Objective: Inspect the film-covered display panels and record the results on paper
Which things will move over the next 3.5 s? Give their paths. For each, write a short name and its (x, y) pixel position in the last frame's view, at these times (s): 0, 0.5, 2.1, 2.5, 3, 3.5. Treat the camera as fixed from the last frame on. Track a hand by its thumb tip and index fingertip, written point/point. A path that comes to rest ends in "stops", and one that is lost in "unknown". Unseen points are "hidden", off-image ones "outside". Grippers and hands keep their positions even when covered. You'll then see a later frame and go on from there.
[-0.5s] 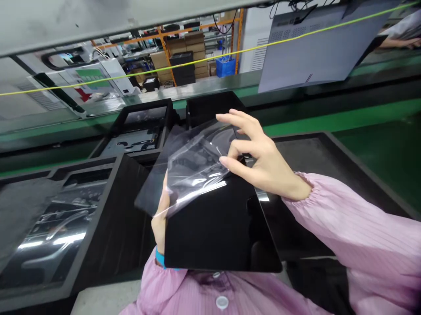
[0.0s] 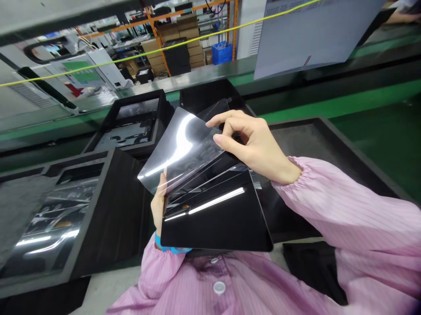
black display panel: hidden (215, 197) outside (23, 225) (21, 229) (21, 229)
clear protective film: (184, 151) (188, 132) (24, 239) hidden hidden hidden
black display panel: hidden hidden (222, 184) (222, 184) (235, 194) (229, 180)
right hand: (215, 139)/(232, 150) (221, 127)/(233, 140) (227, 149)/(226, 138) (206, 186)/(208, 186) (224, 149)/(227, 144) (247, 105)/(243, 105)

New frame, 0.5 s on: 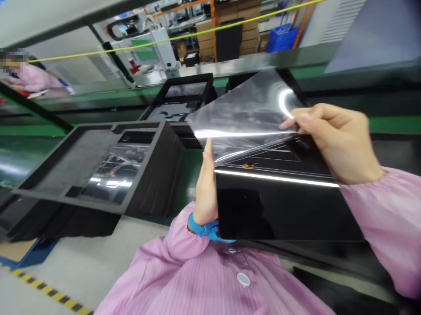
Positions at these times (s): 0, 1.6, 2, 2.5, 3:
black display panel: (280, 188) outside (104, 164) (108, 165) (108, 165)
clear protective film: (243, 118) (107, 174) hidden hidden hidden
black display panel: hidden (265, 181) (265, 181) (269, 195) (284, 178)
left hand: (206, 151)/(212, 134) (1, 118)/outside (117, 165)/(126, 139) (180, 195)/(192, 172) (263, 182)/(253, 145)
right hand: (296, 117)/(306, 134) (272, 147)/(273, 135) (245, 178)/(246, 179) (270, 146)/(274, 142) (337, 97)/(326, 97)

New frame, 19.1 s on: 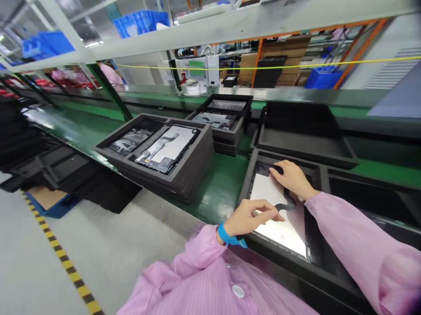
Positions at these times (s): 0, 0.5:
left hand: (280, 212)/(282, 218) (250, 167)/(273, 166)

